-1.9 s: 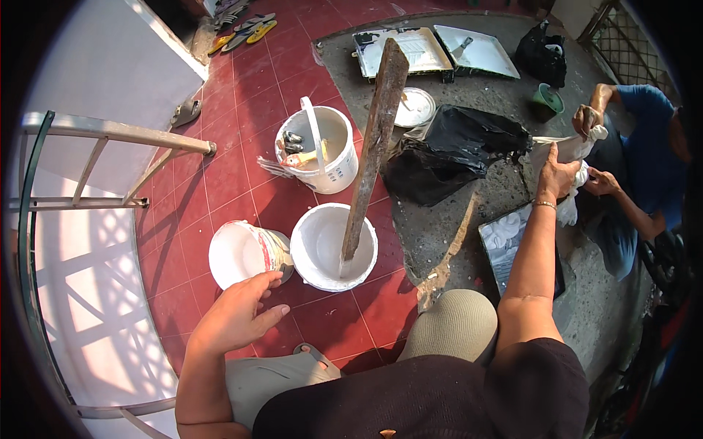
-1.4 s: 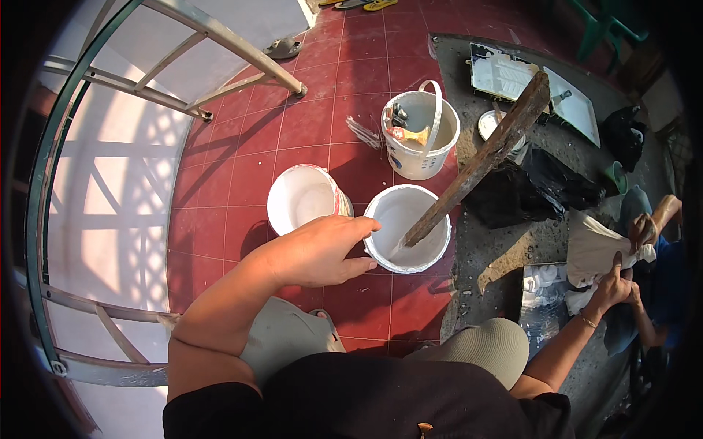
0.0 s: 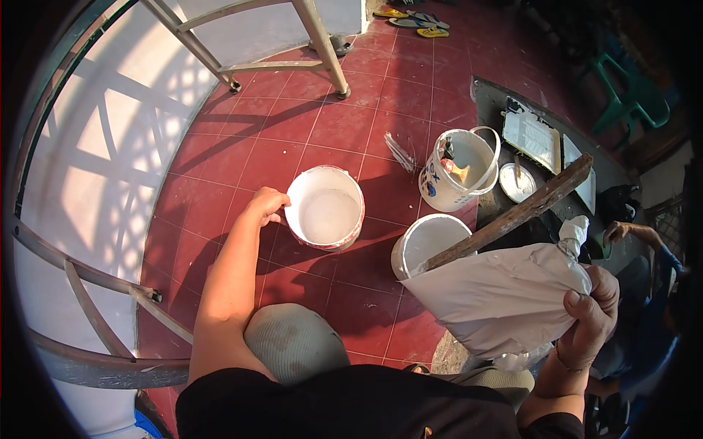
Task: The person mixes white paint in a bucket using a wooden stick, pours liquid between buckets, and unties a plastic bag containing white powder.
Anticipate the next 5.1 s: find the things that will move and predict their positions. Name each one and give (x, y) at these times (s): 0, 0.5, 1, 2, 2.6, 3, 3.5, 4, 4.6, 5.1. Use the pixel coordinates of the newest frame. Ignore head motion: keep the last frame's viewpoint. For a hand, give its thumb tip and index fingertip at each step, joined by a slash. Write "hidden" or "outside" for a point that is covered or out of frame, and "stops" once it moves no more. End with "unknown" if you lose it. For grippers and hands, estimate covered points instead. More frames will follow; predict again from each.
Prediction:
white plastic bag of powder: (505, 299) (326, 277) (309, 283) (335, 277) (335, 278) (336, 276) (335, 277) (332, 276) (335, 278) (339, 276)
white bucket with red label: (325, 209) (290, 205) stops
left hand: (288, 203)/(288, 203) (254, 184)/(247, 178) (298, 265)/(305, 249) (324, 264)/(319, 259) stops
right hand: (570, 299)/(573, 300) (341, 288)/(353, 290) (309, 276)/(314, 272) (337, 264)/(336, 256) (336, 262)/(335, 257) (338, 261)/(338, 256) (336, 265)/(335, 258) (333, 260)/(334, 255) (336, 265)/(336, 262) (341, 254)/(342, 254)

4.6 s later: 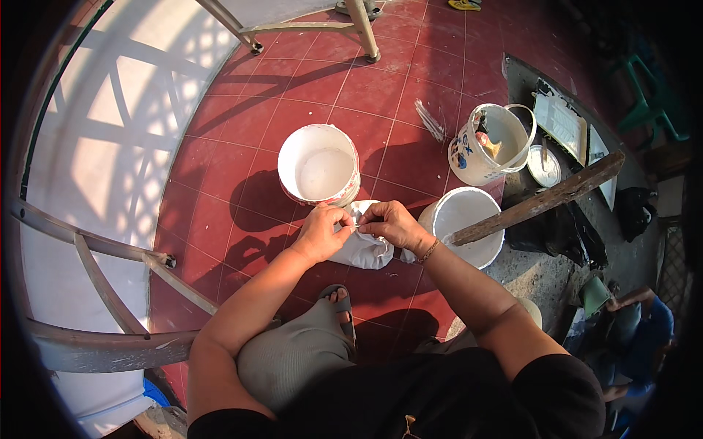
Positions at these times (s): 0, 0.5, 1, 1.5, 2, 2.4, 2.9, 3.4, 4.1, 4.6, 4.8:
thin string tie: hidden hidden hidden hidden hidden hidden (368, 215) (366, 234) (332, 249) (391, 168) (307, 162)
left hand: (350, 230)/(347, 226) (350, 230)/(347, 225) (353, 227)/(349, 219) (360, 221)/(359, 215) (361, 214)/(357, 216) (355, 213)/(353, 217) (362, 223)/(362, 213) (361, 228)/(360, 218) (365, 233)/(365, 224) (360, 237)/(366, 226) (365, 238)/(368, 231)
right hand: (363, 231)/(364, 228) (370, 220)/(371, 221) (365, 216)/(368, 217) (365, 218)/(368, 213) (370, 213)/(372, 210) (367, 218)/(372, 215) (369, 195)/(369, 197) (378, 242)/(373, 239) (354, 252)/(350, 251) (411, 133)/(411, 134) (322, 138)/(320, 140)

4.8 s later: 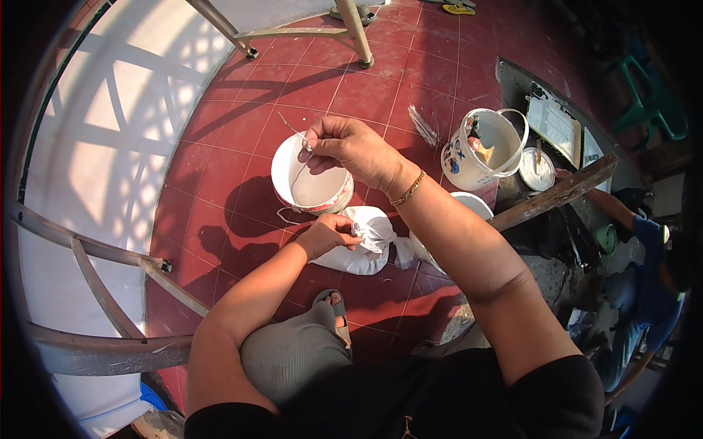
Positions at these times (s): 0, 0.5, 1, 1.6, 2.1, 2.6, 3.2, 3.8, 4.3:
white plastic bag of powder: (360, 245) (356, 244) (357, 243) (350, 245) (350, 246) (342, 247) (325, 277) (334, 265) (329, 245)
thin string tie: (298, 170) (407, 262) (418, 287) (428, 312) stops
left hand: (358, 244)/(361, 236) (348, 244)/(356, 231) (349, 236)/(343, 227) (341, 238)/(339, 227) (336, 240)/(335, 234) (325, 231)/(321, 227) (305, 236)/(304, 211) (322, 286)/(355, 216) (325, 253)/(350, 213)
right hand: (313, 145)/(311, 147) (426, 267)/(423, 265) (432, 304)/(437, 303) (368, 239)/(368, 234) (369, 242)/(370, 232) (359, 253)/(365, 252) (340, 280)/(361, 282) (287, 230)/(301, 236) (289, 167)/(301, 179)

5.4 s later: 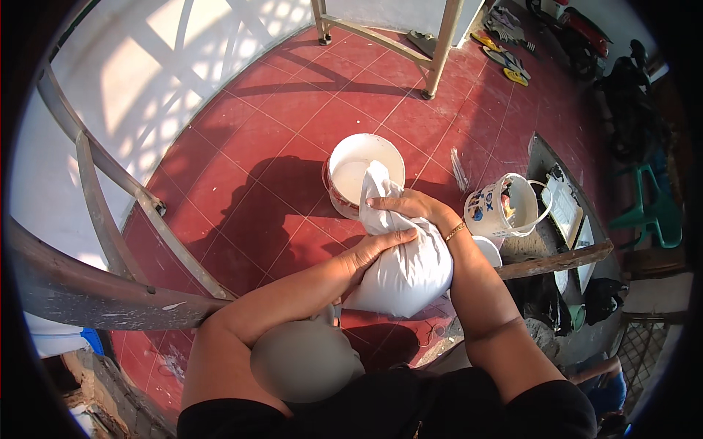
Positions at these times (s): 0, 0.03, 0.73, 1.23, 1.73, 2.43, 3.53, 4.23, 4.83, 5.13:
white plastic bag of powder: (400, 258) (401, 258) (402, 251) (405, 253) (400, 246) (406, 240) stops
left hand: (411, 229)/(414, 237) (413, 229)/(415, 236) (401, 229)/(412, 236) (405, 235)/(414, 240) (402, 224)/(410, 232) (377, 191)/(394, 206) (395, 211)/(403, 210) (393, 214)/(400, 217) (395, 213)/(402, 217) (403, 203)/(405, 211)
right hand: (369, 202)/(380, 204) (369, 203)/(379, 206) (380, 203)/(373, 195) (390, 221)/(388, 218) (393, 213)/(394, 213) (397, 204)/(395, 204) (385, 165)/(370, 189) (383, 186)/(392, 190) stops

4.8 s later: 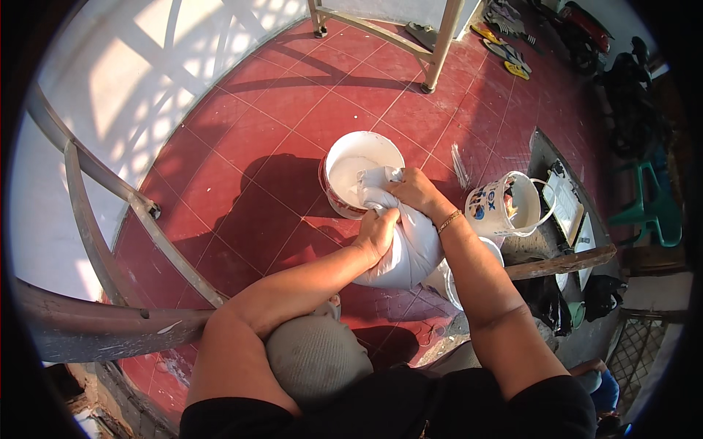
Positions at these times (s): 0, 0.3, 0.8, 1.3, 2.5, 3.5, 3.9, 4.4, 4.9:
white plastic bag of powder: (404, 241) (403, 239) (398, 241) (395, 238) (393, 237) (394, 227) (386, 234) stops
left hand: (395, 214)/(402, 218) (403, 205)/(405, 213) (399, 210)/(393, 218) (398, 207)/(390, 212) (405, 220)/(398, 218) (419, 227)/(406, 190) (406, 242)/(407, 210) (397, 229)/(405, 210) (402, 212)/(406, 197)
right hand: (384, 187)/(389, 186) (381, 187)/(388, 189) (375, 198)/(381, 199) (380, 194)/(388, 198) (388, 186)/(389, 191) (402, 167)/(391, 168) (390, 163)/(381, 164) (380, 173)/(384, 170) (395, 212)/(387, 188)

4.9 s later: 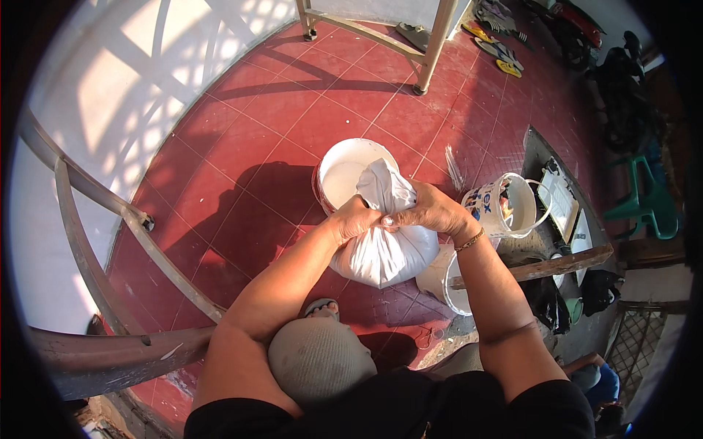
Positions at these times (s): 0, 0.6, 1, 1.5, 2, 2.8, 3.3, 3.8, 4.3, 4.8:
white plastic bag of powder: (384, 239) (388, 236) (385, 239) (389, 241) (390, 240) (388, 243) (389, 242) (388, 226) (384, 229) (387, 218)
left hand: (398, 220)/(401, 205) (387, 215)/(398, 196) (396, 180)/(405, 190) (386, 187)/(398, 196) (391, 207)/(402, 201) (383, 207)/(394, 201) (382, 206)/(390, 209) (369, 182)/(380, 187) (352, 160)/(385, 166) (353, 174)/(390, 181)
right hand: (391, 223)/(382, 197) (383, 199)/(393, 200) (388, 208)/(395, 203) (388, 217)/(396, 205) (383, 180)/(384, 202) (371, 195)/(379, 193) (374, 195)/(375, 201) (409, 185)/(395, 196) (384, 194)/(384, 208) (404, 163)/(394, 174)

